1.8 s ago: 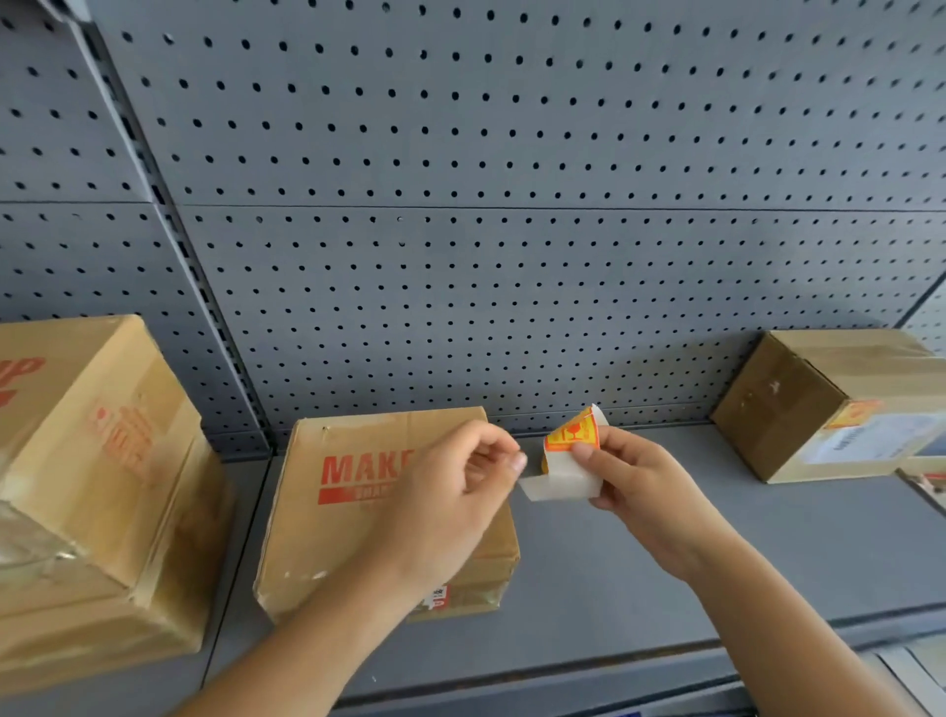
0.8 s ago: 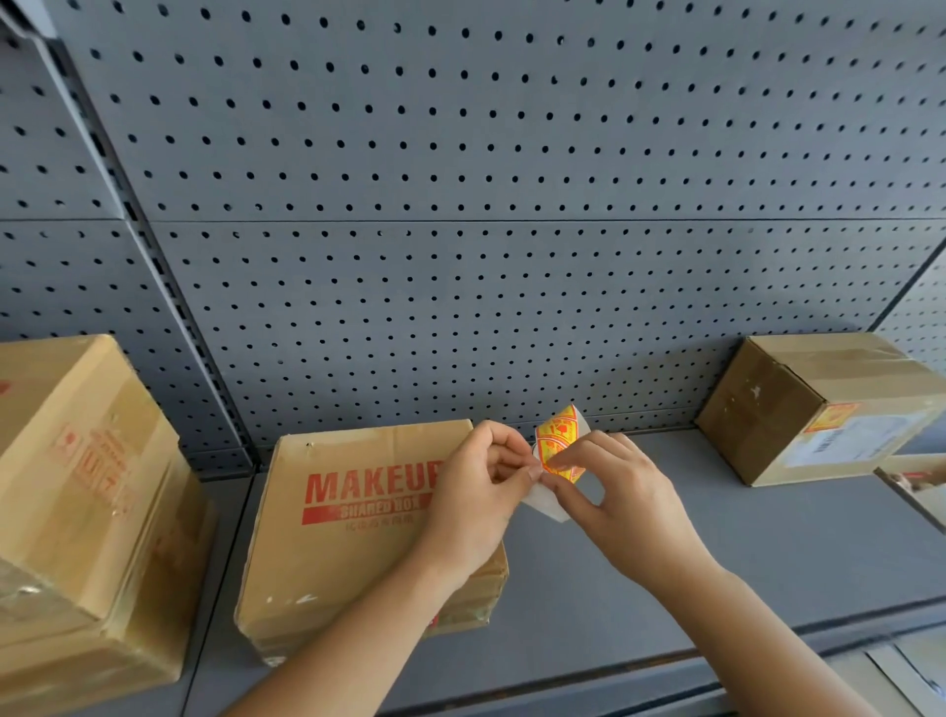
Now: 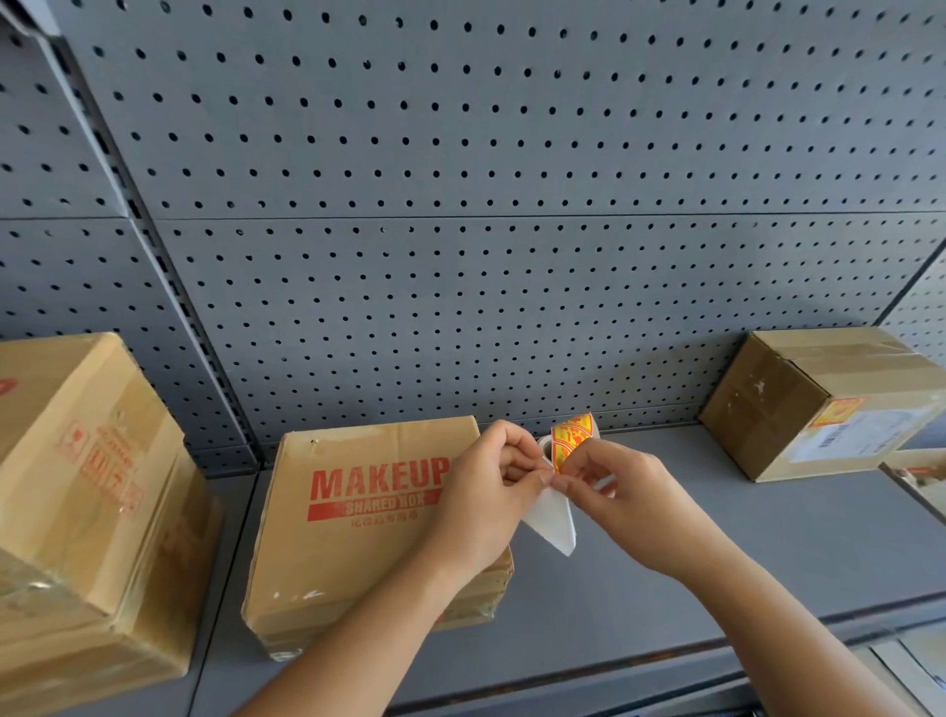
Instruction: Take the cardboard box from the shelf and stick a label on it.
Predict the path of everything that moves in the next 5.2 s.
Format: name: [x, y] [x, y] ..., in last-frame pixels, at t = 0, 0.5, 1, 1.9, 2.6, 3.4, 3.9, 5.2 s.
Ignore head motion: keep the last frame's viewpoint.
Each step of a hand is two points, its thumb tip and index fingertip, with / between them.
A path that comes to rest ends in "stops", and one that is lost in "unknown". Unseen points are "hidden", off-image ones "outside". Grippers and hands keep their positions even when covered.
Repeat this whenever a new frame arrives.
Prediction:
roll of yellow fragile labels: [553, 495] [556, 488] [581, 471] [553, 460] stops
yellow fragile label: [573, 438] [576, 433] [656, 429] [475, 452] [444, 428] stops
left hand: [547, 469]/[538, 458] [542, 476]/[539, 462] [541, 475]/[542, 464] [471, 446]/[491, 451] [428, 421]/[428, 409] [426, 419]/[420, 394] [431, 415]/[416, 380] [422, 412]/[420, 418]
right hand: [551, 479]/[565, 485] [578, 468]/[575, 480] [685, 420]/[686, 435] [491, 493]/[487, 462] [473, 420]/[474, 406] [465, 414]/[460, 408] [461, 416]/[473, 393] [467, 401]/[452, 434]

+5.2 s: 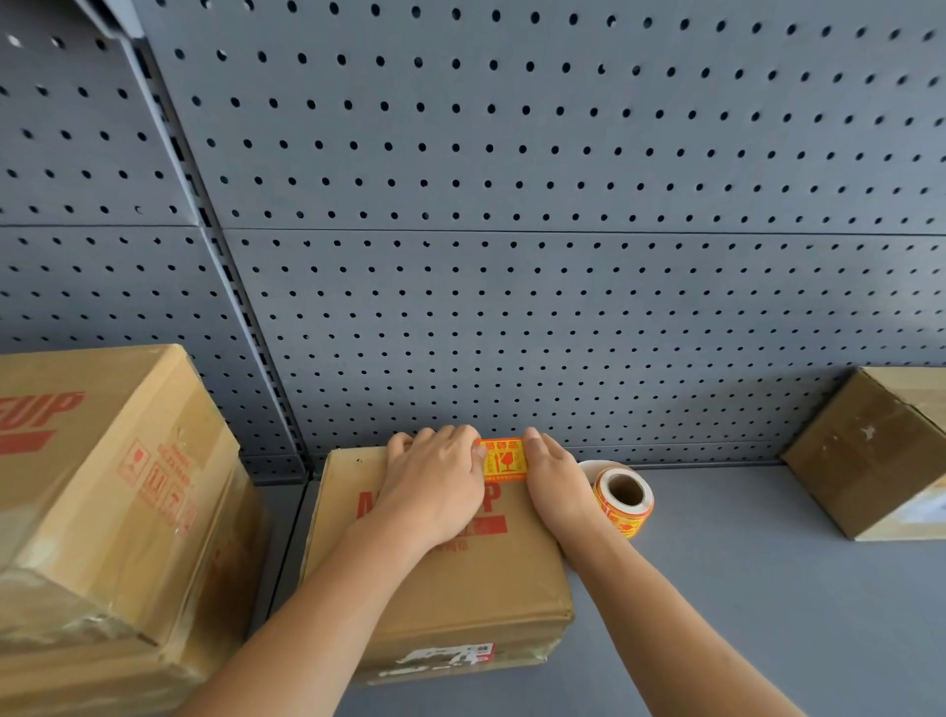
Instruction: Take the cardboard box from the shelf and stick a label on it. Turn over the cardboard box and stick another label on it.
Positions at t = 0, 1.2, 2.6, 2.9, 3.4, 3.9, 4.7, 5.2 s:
cardboard MAKEUP box with shipping label: [451, 562] [426, 568] [450, 521] [435, 535] [465, 531] [465, 524] [481, 525] [479, 527]
left hand: [481, 439]/[477, 443] [364, 549]/[356, 524] outside/[355, 620] [413, 655]/[356, 568] [369, 539]/[427, 510] outside/[369, 565] [364, 596]/[340, 533] [339, 538]/[358, 515]
right hand: [529, 429]/[512, 464] [512, 552]/[506, 524] [605, 419]/[550, 418] [597, 470]/[539, 479] [598, 657]/[540, 613] [559, 402]/[522, 412] [631, 513]/[588, 497] [589, 610]/[598, 523]

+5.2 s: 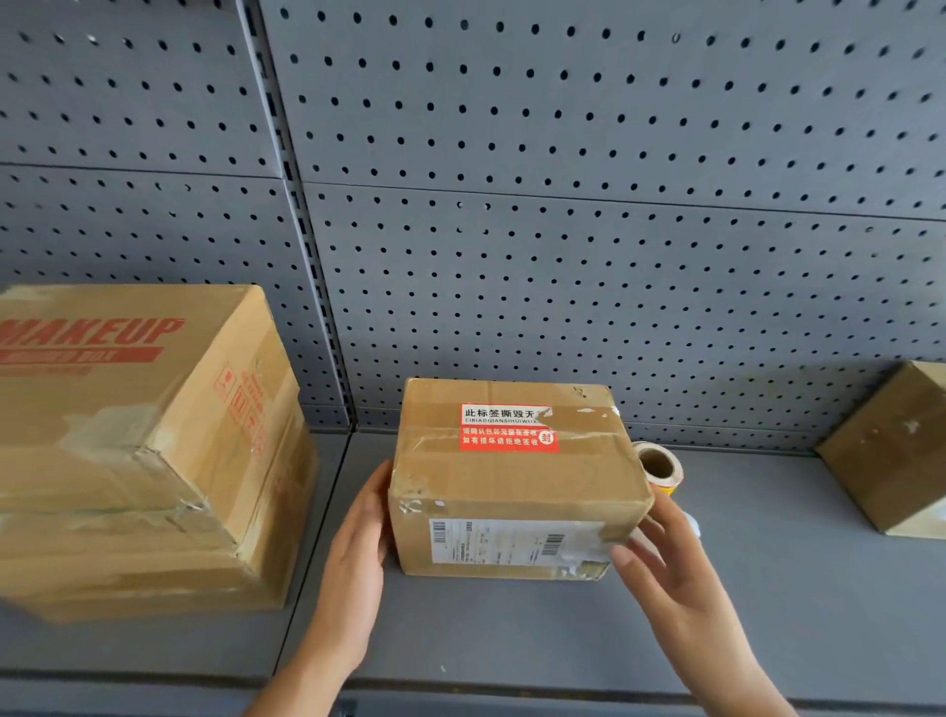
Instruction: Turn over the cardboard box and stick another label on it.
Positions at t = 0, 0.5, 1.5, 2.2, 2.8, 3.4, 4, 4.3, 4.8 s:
cardboard MAKEUP box with shipping label: [514, 480] [512, 492] [493, 523] [498, 515] stops
roll of yellow fragile labels: [658, 473] [658, 473] [650, 491] [681, 465] [695, 488] [697, 511] [728, 493] [741, 489] [713, 451]
yellow fragile label: hidden hidden hidden [685, 413] [685, 438] [679, 444] [768, 425] [740, 429] [598, 439]
left hand: [388, 475]/[403, 460] [412, 542]/[394, 468] [416, 435]/[400, 412] [659, 436]/[645, 419] [668, 457]/[652, 432] [671, 477]/[667, 443] [677, 473]/[682, 454] [697, 450]/[701, 469] [588, 433]/[606, 444]
right hand: [618, 559]/[631, 483] [593, 538]/[593, 477] [636, 543]/[643, 501] [693, 436]/[677, 435] [679, 475]/[681, 442] [690, 474]/[684, 476] [807, 417]/[803, 427] [789, 428]/[782, 440] [660, 443]/[646, 426]

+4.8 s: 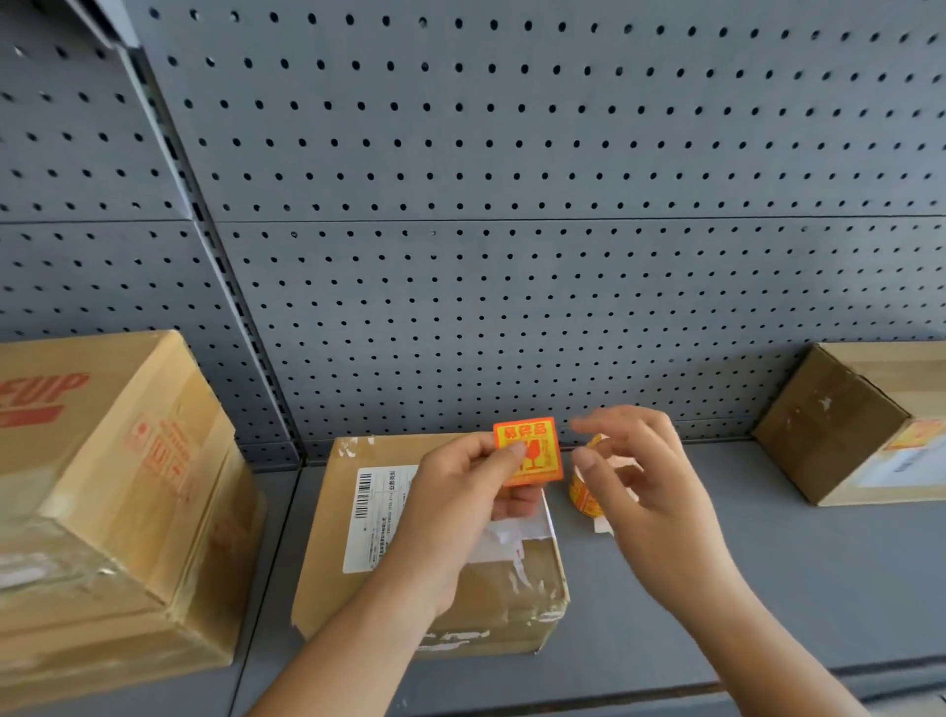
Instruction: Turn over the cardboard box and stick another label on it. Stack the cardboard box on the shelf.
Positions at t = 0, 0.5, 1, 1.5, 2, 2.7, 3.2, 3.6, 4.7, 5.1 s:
cardboard MAKEUP box with shipping label: [429, 544] [429, 544] [429, 544] [429, 544] [429, 544] [429, 544] [429, 544] [433, 537] outside outside
yellow fragile label: [528, 449] [518, 447] [513, 461] [513, 462] [506, 460] [504, 459] outside stops
left hand: [518, 444]/[538, 453] [489, 432]/[495, 437] [487, 439]/[483, 414] [488, 439]/[482, 414] [492, 434]/[486, 424] [482, 429]/[484, 427] [477, 437]/[481, 408] [365, 489]/[308, 445] outside outside
right hand: [581, 448]/[568, 433] [530, 428]/[537, 416] [526, 439]/[528, 437] [529, 437]/[539, 434] [518, 430]/[507, 442] [530, 422]/[505, 445] [543, 433]/[506, 452] [515, 502]/[509, 494] outside outside

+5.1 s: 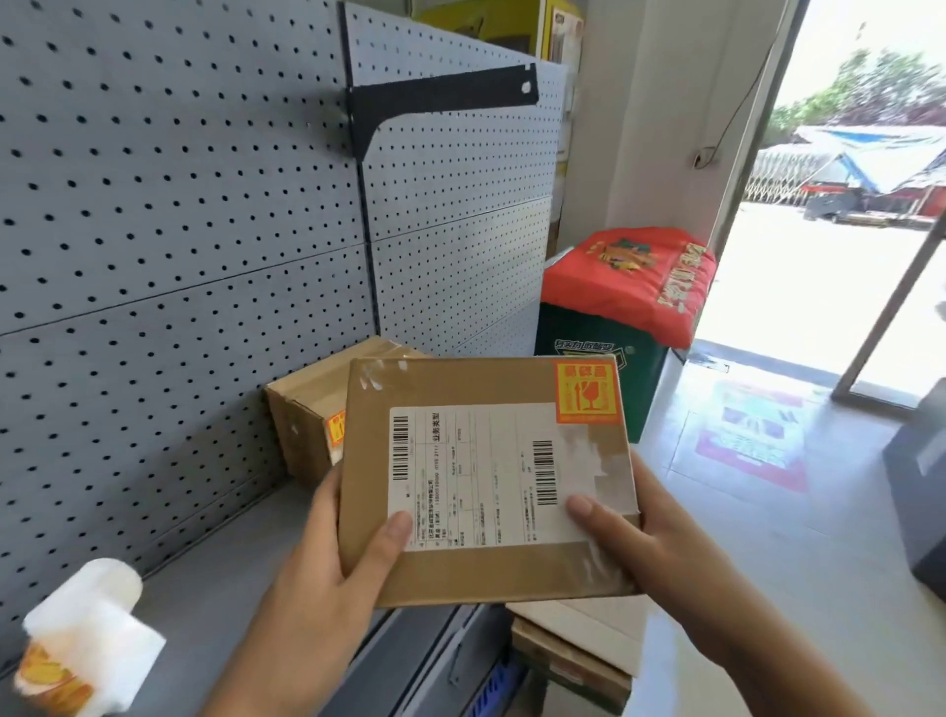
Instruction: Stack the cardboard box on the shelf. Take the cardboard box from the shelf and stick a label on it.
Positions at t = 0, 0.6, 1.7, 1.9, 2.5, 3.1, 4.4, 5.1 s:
cardboard MAKEUP box with shipping label: [488, 479] [506, 350] [339, 332] stops
left hand: [398, 511]/[367, 442] [445, 345]/[407, 300] [361, 364]/[286, 327] [353, 362]/[283, 321] [328, 384]/[260, 368] [99, 519]/[25, 529] unknown
right hand: [570, 492]/[569, 440] [565, 340]/[562, 318] [412, 331]/[400, 302] [409, 332]/[400, 306] [437, 322]/[439, 290] [335, 384]/[303, 357] unknown

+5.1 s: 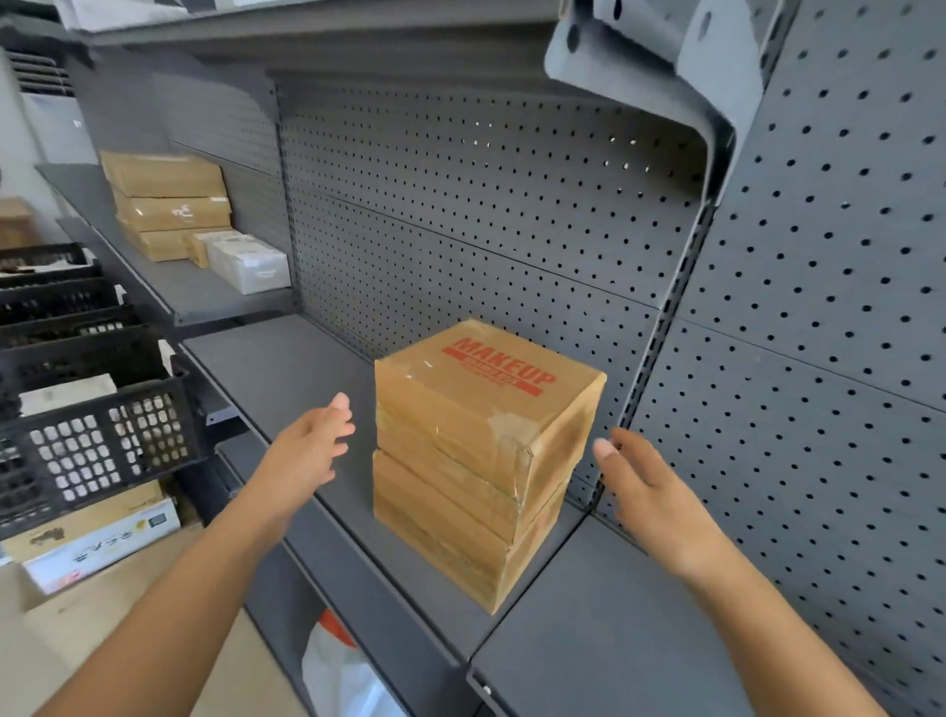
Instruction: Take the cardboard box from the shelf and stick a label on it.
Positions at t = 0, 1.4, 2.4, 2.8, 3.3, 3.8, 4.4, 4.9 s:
taped cardboard MAKEUP box: [485, 414] [745, 535] outside outside stops
left hand: [339, 392]/[357, 410] [694, 461]/[708, 465] [698, 630]/[708, 621] [779, 684]/[788, 636] outside outside outside outside
right hand: [601, 439]/[607, 422] [932, 572]/[871, 565] outside outside outside outside outside outside

